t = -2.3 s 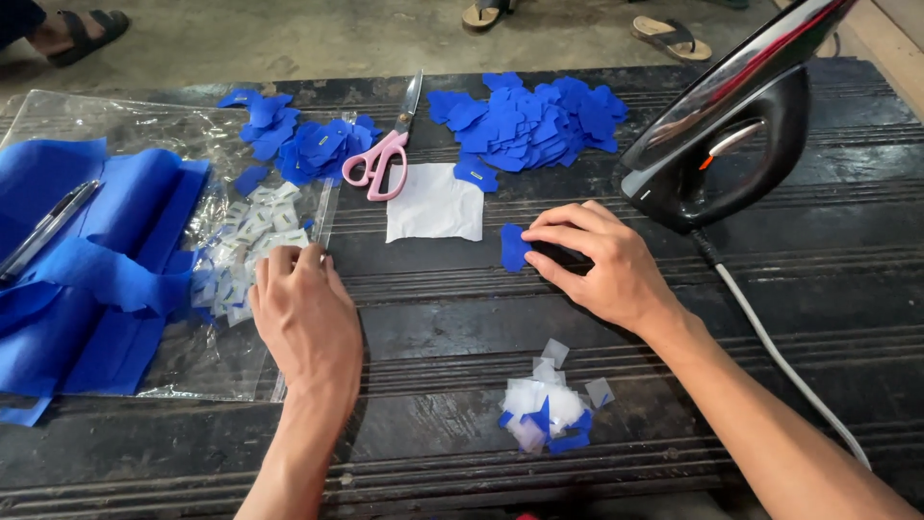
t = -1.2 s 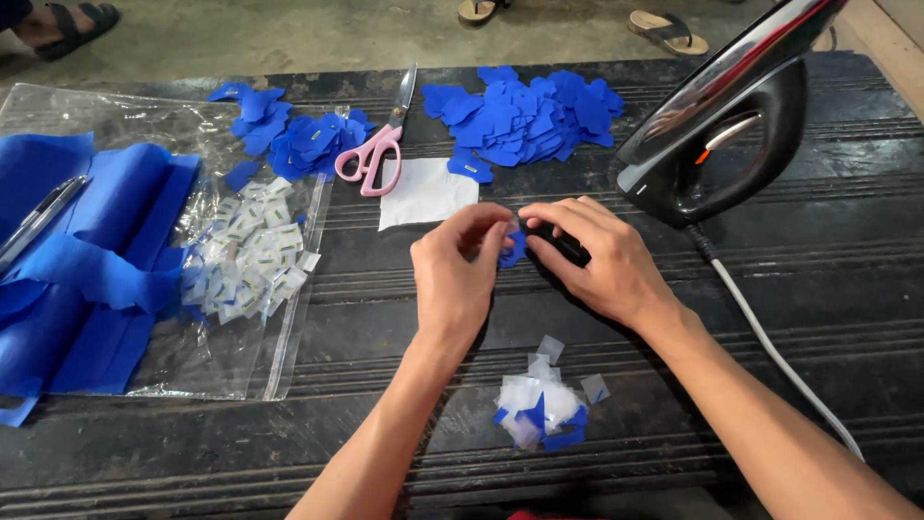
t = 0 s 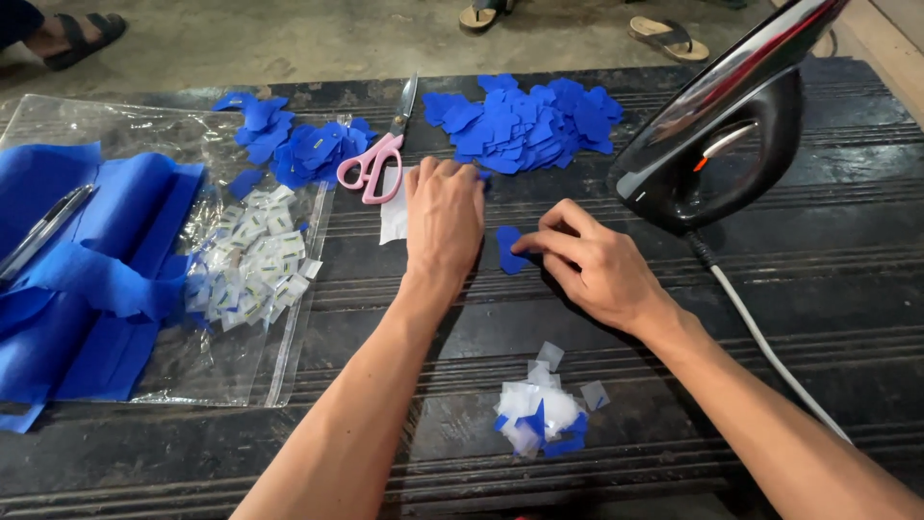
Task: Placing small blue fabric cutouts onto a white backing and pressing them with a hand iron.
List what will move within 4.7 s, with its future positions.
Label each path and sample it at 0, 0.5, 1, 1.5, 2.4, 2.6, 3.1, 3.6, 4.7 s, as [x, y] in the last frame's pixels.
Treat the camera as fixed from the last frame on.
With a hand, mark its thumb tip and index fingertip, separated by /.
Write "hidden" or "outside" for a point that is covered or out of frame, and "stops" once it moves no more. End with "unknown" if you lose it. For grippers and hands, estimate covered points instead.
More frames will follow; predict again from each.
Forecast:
white cloth square: [396, 214] [396, 214] [396, 214] [396, 214] [429, 188] [420, 192] stops
blue cutout with printed logo: [484, 175] [345, 111] hidden hidden hidden hidden hidden hidden hidden
left hand: [480, 188]/[475, 187] [332, 118]/[333, 132] [341, 166]/[347, 148] [367, 166]/[375, 148] [460, 213]/[452, 185] [508, 237]/[517, 215] [513, 261]/[510, 243] [512, 261]/[511, 238] [504, 239]/[503, 254]
right hand: [543, 247]/[524, 248] [548, 246]/[517, 248] [543, 245]/[520, 249] [542, 245]/[519, 249] [541, 247]/[524, 246] [539, 247]/[523, 243] [537, 237]/[530, 224] [524, 233]/[518, 223] [508, 253]/[511, 244]

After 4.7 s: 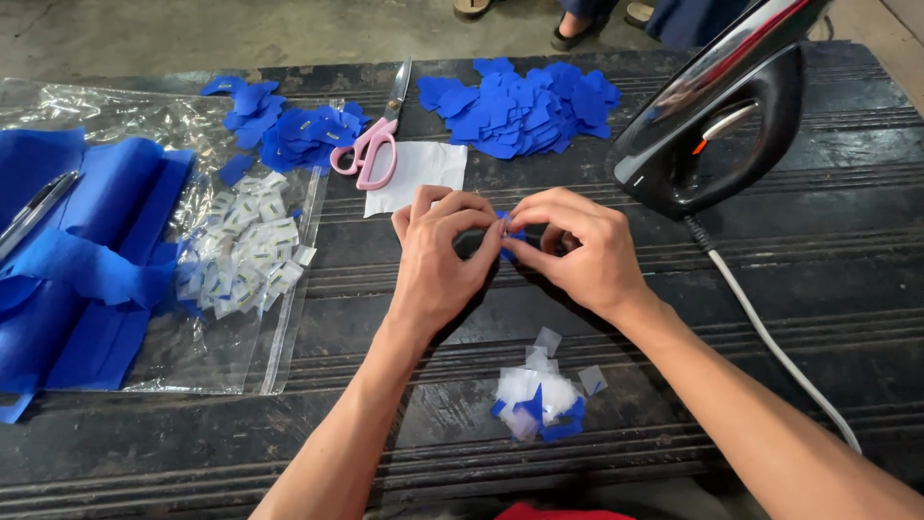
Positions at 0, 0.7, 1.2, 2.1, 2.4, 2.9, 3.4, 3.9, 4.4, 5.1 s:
left hand: [501, 224]/[500, 239] [498, 253]/[497, 199] [499, 256]/[497, 196] stops
right hand: [505, 238]/[508, 229] [505, 241]/[503, 226] [510, 238]/[509, 216] [506, 241]/[506, 217] [506, 244]/[506, 217] [505, 244]/[507, 216] stops

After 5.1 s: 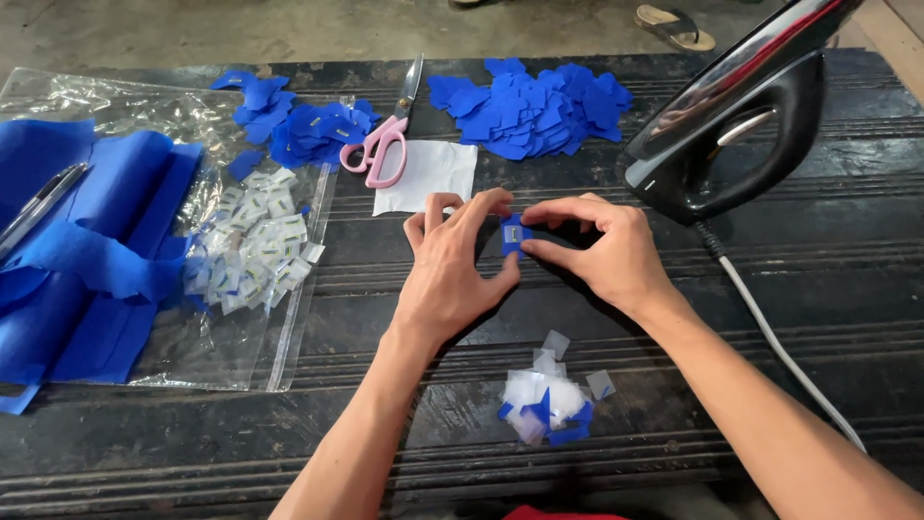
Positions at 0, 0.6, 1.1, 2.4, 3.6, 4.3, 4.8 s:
white cloth square: [426, 176] [426, 176] [429, 180] [475, 185] [519, 184] [509, 228] [510, 237]
left hand: [510, 264]/[509, 201] [453, 231]/[456, 187] [453, 225]/[442, 186] [498, 221]/[510, 207] [445, 190]/[453, 164] [472, 226]/[471, 221] [475, 225]/[471, 221]
right hand: [518, 246]/[520, 210] [526, 234]/[528, 206] [531, 227]/[534, 206] [557, 203]/[521, 190] [599, 177]/[565, 166] [573, 208]/[548, 212] [590, 199]/[562, 207]

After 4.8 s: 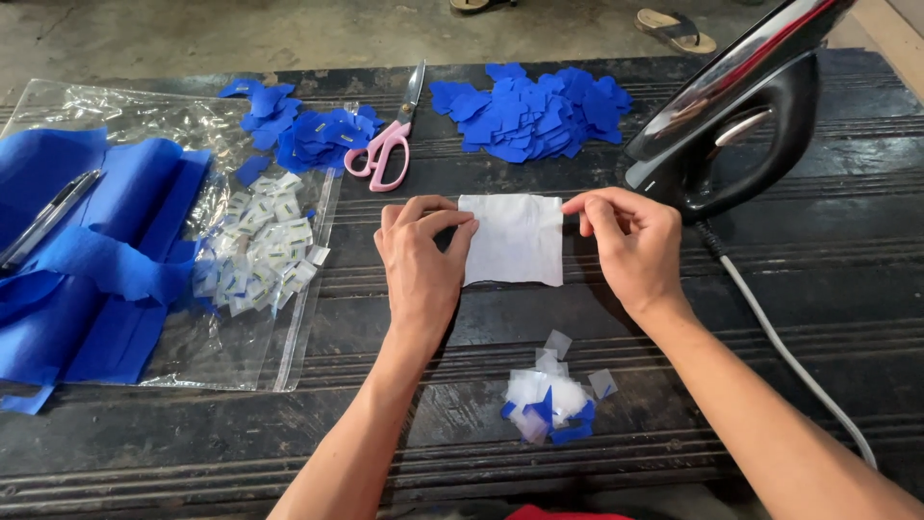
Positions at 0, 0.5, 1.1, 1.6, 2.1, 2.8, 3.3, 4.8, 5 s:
black and chrome iron: [735, 111] [735, 111] [730, 110] [619, 119] [612, 204] [618, 238] [618, 237] [628, 247] [630, 245]
right hand: [590, 201]/[562, 209] [693, 172]/[711, 194] [757, 149]/[769, 149] [654, 115]/[675, 108] [602, 153]/[636, 140] [599, 210]/[628, 174] [599, 205]/[629, 173] [613, 223]/[635, 187] [615, 220]/[641, 183]

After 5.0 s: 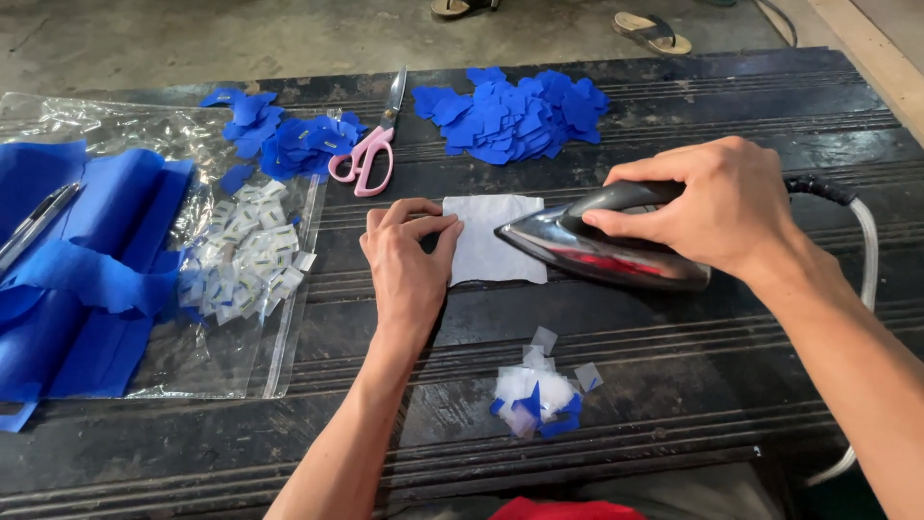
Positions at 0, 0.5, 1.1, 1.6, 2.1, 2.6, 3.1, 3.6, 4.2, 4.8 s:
black and chrome iron: [609, 240] [608, 238] [603, 239] [642, 174] [690, 103] [698, 109] stops
white cloth square: [494, 241] [494, 241] [494, 241] [494, 241] [494, 241] [494, 241] [499, 239] [502, 243] [506, 233] [492, 215]
left hand: [460, 227]/[460, 222] [461, 227]/[459, 221] [460, 226]/[458, 222] [460, 227]/[458, 221] [459, 227]/[458, 225] [454, 223]/[458, 223] [525, 260]/[499, 215] [521, 286]/[500, 230] [511, 273]/[500, 253] [477, 224]/[477, 225]
right hand: [594, 216]/[618, 180] [591, 213]/[618, 176] [588, 216]/[611, 179] [652, 138]/[678, 125] [759, 83]/[746, 100] [761, 112]/[742, 137] [774, 113]/[815, 141] [581, 202]/[590, 193] [572, 218]/[566, 214] [538, 235]/[526, 237]

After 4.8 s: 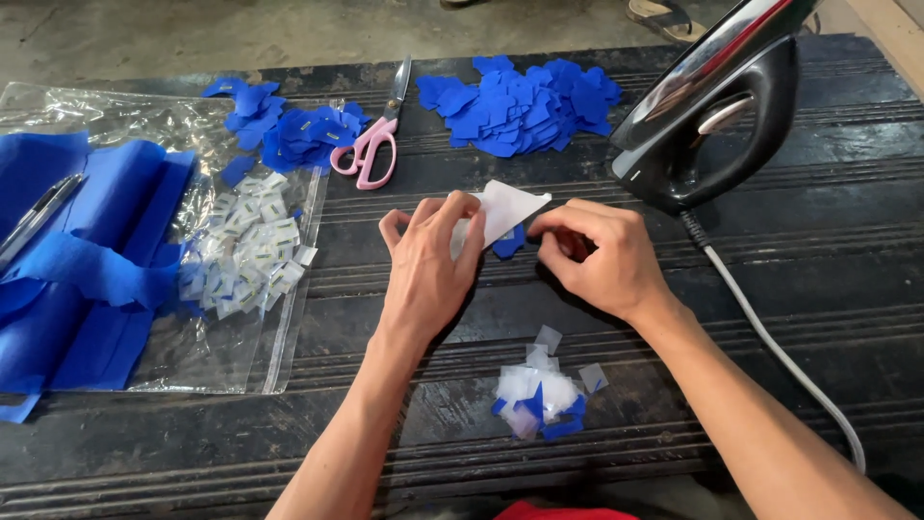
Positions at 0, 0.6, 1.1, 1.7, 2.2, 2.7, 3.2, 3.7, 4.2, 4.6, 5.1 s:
white cloth square: [497, 211] [475, 191] [456, 184] [415, 169] stops
left hand: [481, 219]/[480, 221] [449, 200]/[454, 195] [440, 238]/[456, 197] [441, 238]/[433, 194] [510, 255]/[511, 234] [510, 256]/[506, 226] [507, 252]/[504, 224] stops
right hand: [543, 231]/[532, 233] [518, 240]/[519, 231] [517, 243]/[523, 230] [520, 242]/[522, 231] [516, 244]/[521, 234] [512, 239]/[516, 222] [519, 228]/[512, 212] [510, 230]/[514, 211] stops

